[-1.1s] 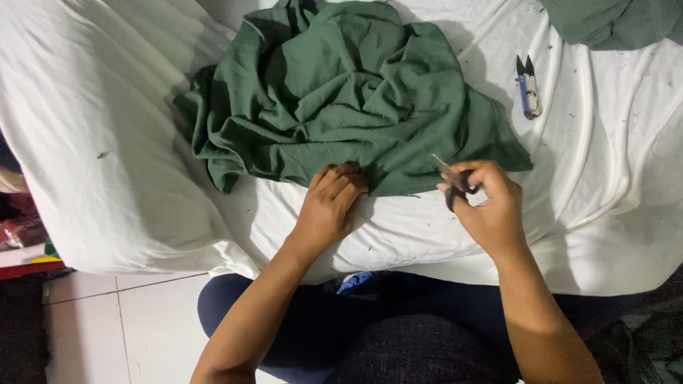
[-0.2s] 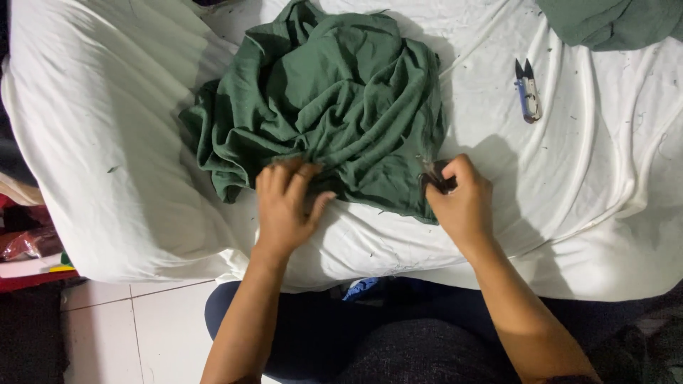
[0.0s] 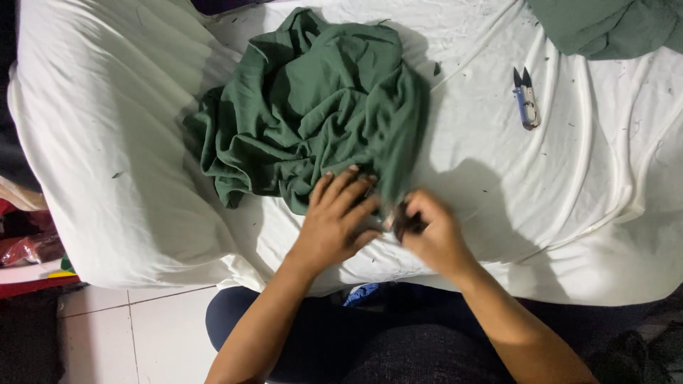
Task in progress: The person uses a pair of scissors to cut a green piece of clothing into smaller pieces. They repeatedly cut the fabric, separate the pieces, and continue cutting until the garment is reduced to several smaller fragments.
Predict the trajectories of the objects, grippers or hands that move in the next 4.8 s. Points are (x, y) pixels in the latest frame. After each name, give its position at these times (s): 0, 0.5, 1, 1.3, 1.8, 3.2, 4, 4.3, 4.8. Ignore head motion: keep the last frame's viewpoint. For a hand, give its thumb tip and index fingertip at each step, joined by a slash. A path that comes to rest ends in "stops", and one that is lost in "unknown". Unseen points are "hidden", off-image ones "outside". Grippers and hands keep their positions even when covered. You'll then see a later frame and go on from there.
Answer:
crumpled green garment: (315, 117) (297, 120) (298, 113) (315, 114) (318, 113) (321, 122) stops
black-handled scissors: (399, 219) (407, 104) outside (478, 86) (409, 148) (446, 206) (428, 129) (391, 161) (398, 128)
left hand: (381, 229)/(376, 198) (281, 193)/(288, 196) (274, 194)/(255, 180) (250, 170)/(256, 188) (299, 186)/(286, 174) (347, 174)/(344, 156) (383, 284)/(378, 286) (394, 331)/(364, 309) (335, 113)/(324, 101)
right hand: (389, 224)/(409, 217) (382, 90)/(397, 100) outside (459, 100)/(481, 105) (418, 160)/(428, 156) (426, 221)/(444, 217) (410, 142)/(435, 146) (387, 168)/(412, 160) (382, 136)/(411, 135)

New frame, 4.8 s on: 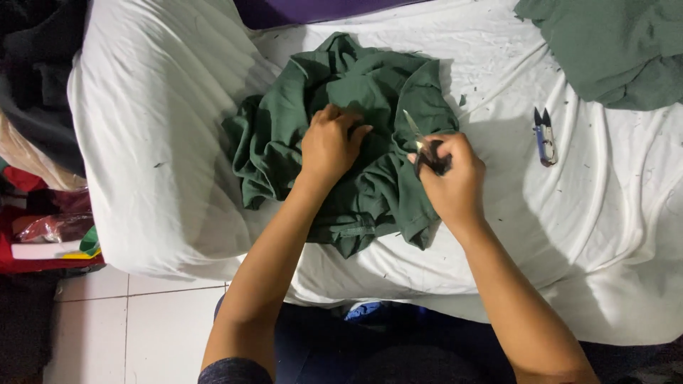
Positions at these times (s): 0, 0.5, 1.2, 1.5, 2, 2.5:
crumpled green garment: (350, 139) (348, 136) (348, 133) (344, 137) (369, 99) (354, 153)
black-handled scissors: (425, 149) (381, 128) (467, 236) (406, 140) (647, 76) (474, 200)
left hand: (365, 129)/(356, 117) (369, 229)/(358, 235) (370, 232)/(369, 180) (343, 228)/(339, 177) (226, 142)/(206, 123) (322, 235)/(320, 200)
right hand: (409, 155)/(437, 157) (375, 136)/(391, 130) (451, 246)/(465, 245) (409, 153)/(429, 144) (571, 90)/(610, 66) (465, 204)/(493, 209)

